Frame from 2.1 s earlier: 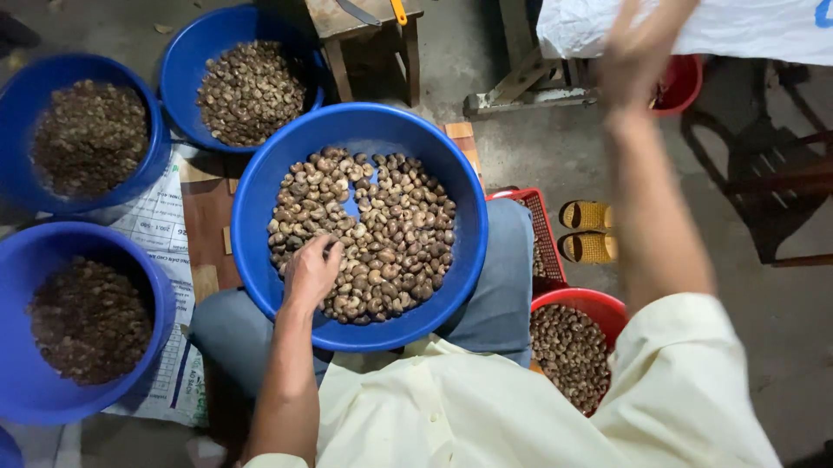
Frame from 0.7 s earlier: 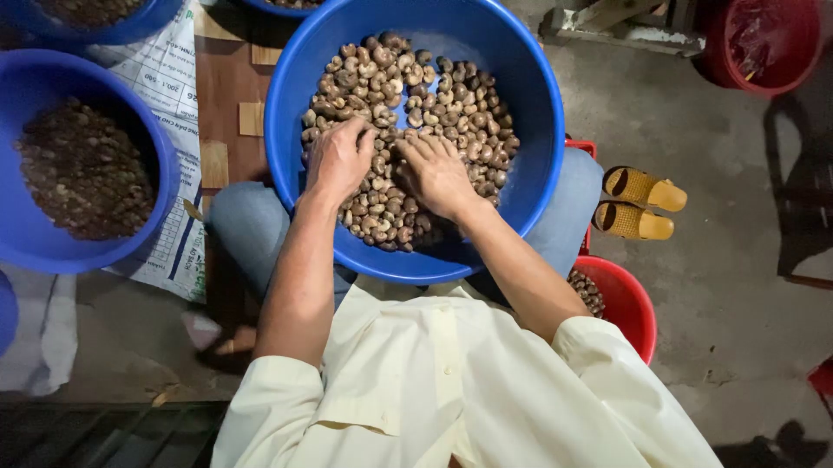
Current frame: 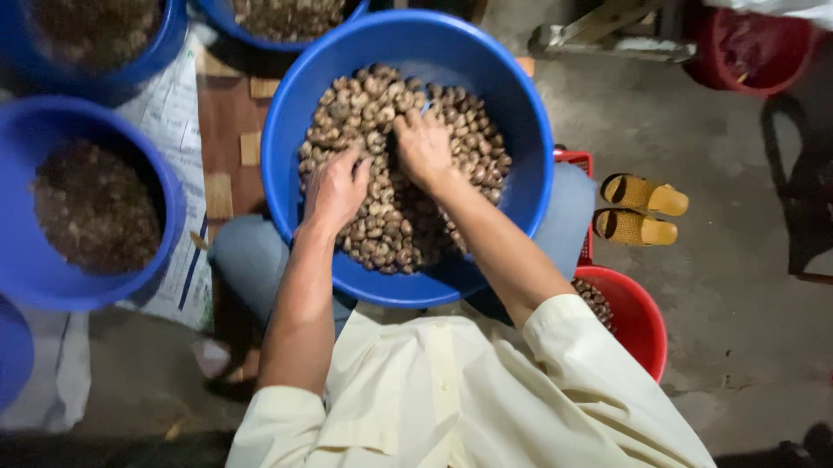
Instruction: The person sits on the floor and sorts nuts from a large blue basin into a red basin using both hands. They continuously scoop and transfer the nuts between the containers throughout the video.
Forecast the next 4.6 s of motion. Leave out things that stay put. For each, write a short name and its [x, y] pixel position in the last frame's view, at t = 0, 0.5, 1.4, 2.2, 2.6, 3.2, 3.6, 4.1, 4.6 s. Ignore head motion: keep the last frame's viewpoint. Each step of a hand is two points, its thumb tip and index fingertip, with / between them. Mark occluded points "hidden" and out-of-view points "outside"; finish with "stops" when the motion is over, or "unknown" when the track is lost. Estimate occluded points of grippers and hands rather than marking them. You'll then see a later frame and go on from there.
left hand: [365, 162]/[363, 168] [368, 152]/[369, 142] [423, 190]/[425, 163] [377, 137]/[369, 124] [368, 129]/[371, 125] [378, 152]/[381, 153] [383, 158]/[384, 158] [382, 168]/[380, 149] [372, 168]/[381, 152]
right hand: [403, 134]/[402, 128] [421, 168]/[431, 163] [429, 170]/[428, 167] [428, 186]/[424, 178] [428, 194]/[425, 181] [406, 197]/[402, 166] [429, 170]/[431, 157] [413, 158]/[420, 153] [472, 126]/[464, 107]

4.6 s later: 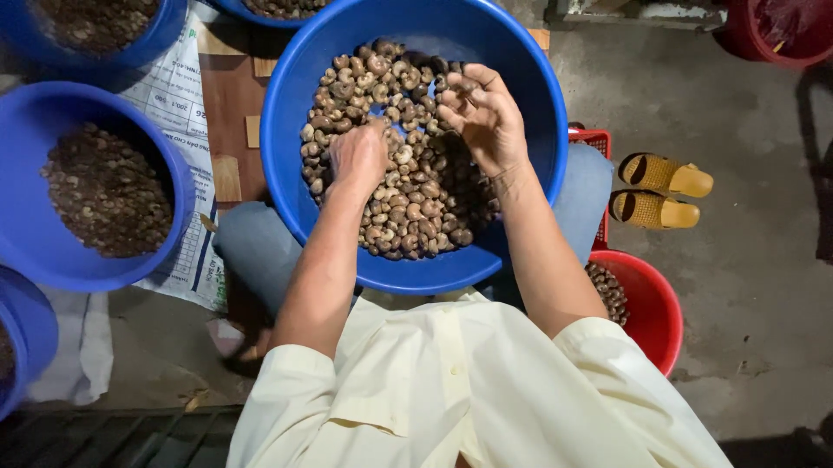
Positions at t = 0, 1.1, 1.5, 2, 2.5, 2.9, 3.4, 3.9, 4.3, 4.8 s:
handful of brown cashew nuts: [456, 101] [436, 120] [430, 126] hidden hidden hidden hidden hidden [422, 133] [420, 130]
left hand: [374, 140]/[383, 123] [390, 140]/[378, 140] [383, 119]/[389, 125] [377, 106]/[385, 117] [383, 112]/[387, 121] [398, 156]/[388, 162] [392, 145]/[389, 133] [394, 146]/[382, 141] [384, 151]/[378, 141] [385, 153]/[378, 140]
right hand: [476, 93]/[468, 72] [407, 129]/[420, 126] [428, 96]/[416, 107] [439, 108]/[445, 107] [425, 147]/[428, 141] [431, 145]/[430, 143] [419, 149]/[424, 140] [409, 141]/[422, 140] [413, 132]/[415, 133] [410, 129]/[412, 130]

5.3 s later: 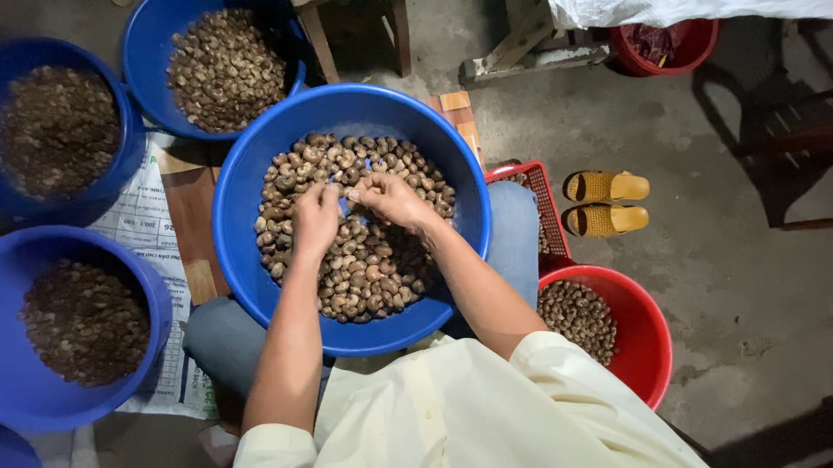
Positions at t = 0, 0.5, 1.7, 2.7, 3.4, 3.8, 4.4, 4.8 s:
handful of brown cashew nuts: hidden [336, 211] hidden hidden [328, 208] [300, 207] [310, 210] [312, 204]
left hand: [335, 192]/[343, 199] [330, 190]/[338, 188] [344, 226]/[338, 220] [347, 222]/[341, 218] [342, 200]/[338, 196] [280, 182]/[298, 185] [304, 190]/[307, 184] [308, 198]/[315, 192]

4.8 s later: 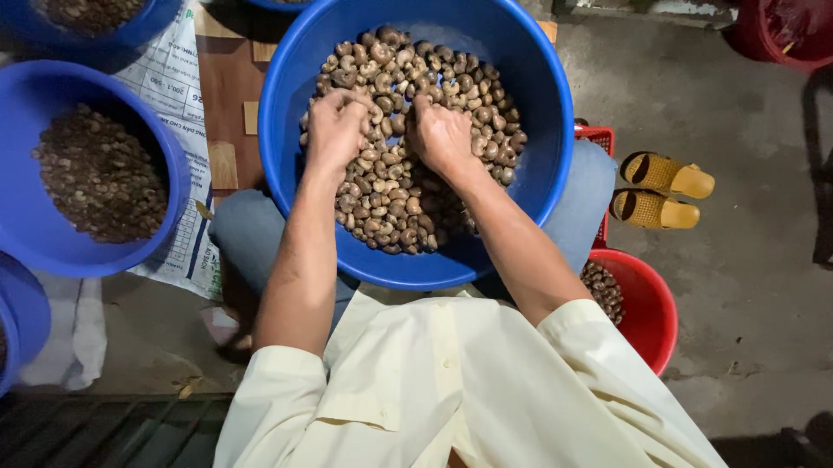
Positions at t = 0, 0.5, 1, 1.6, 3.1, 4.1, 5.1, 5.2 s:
left hand: [361, 110]/[370, 105] [391, 151]/[381, 146] [374, 149]/[390, 134] [382, 150]/[380, 141] [392, 149]/[376, 150] [390, 142]/[381, 140] [359, 73]/[365, 87] [361, 72]/[366, 94]
right hand: [416, 124]/[423, 116] [410, 126]/[420, 117] [436, 78]/[430, 78] [401, 100]/[405, 85] [427, 77]/[423, 81] [446, 74]/[434, 91] [429, 90]/[418, 68] [421, 85]/[416, 69]

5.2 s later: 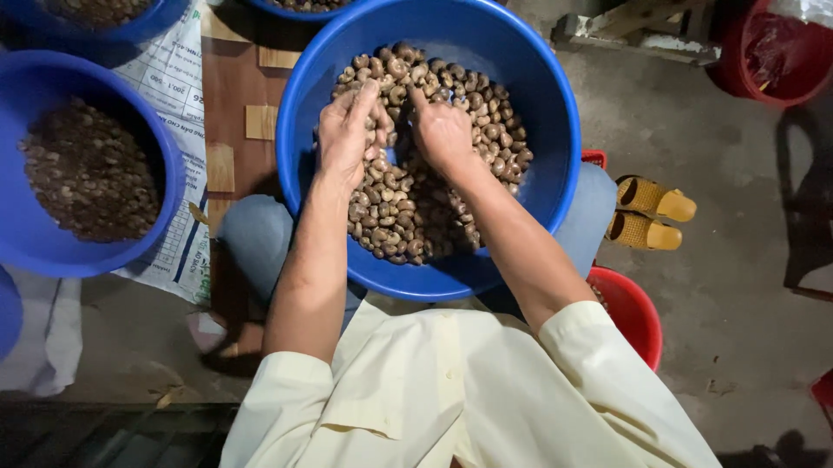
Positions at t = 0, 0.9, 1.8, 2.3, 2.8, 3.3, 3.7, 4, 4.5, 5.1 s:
handful of brown cashew nuts: hidden [468, 128] hidden hidden hidden hidden [417, 164] [421, 174] [422, 180] [627, 251]
left hand: [374, 89]/[376, 111] [393, 130]/[382, 121] [382, 99]/[389, 95] [382, 114]/[381, 111] [378, 137]/[375, 136] [388, 150]/[389, 143] [401, 132]/[399, 123] [427, 143]/[428, 141] [404, 153]/[399, 125] [380, 158]/[380, 148]
right hand: [426, 103]/[422, 87] [479, 91]/[464, 106] [428, 137]/[424, 133] [398, 144]/[395, 145] [397, 145]/[392, 135] [397, 151]/[403, 147] [417, 121]/[414, 143] [414, 113]/[402, 145] [424, 116]/[404, 143] [656, 229]/[634, 231]

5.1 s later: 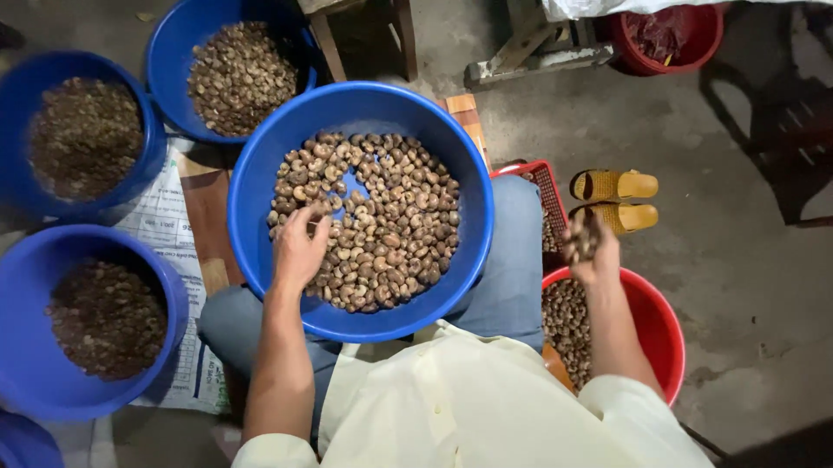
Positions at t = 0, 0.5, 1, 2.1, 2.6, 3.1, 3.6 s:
handful of brown cashew nuts: [582, 238] [590, 318] hidden hidden hidden hidden hidden
left hand: [325, 221]/[325, 214] [324, 225]/[323, 220] [319, 214]/[320, 209] [308, 199]/[306, 195] [311, 199]/[309, 195] [329, 190]/[325, 187] [337, 187]/[331, 189]
right hand: [597, 211]/[581, 218] [604, 299]/[594, 300] [583, 249]/[590, 245] [328, 197]/[323, 163] [345, 201]/[330, 175] [372, 192]/[358, 168] [365, 187]/[359, 167]

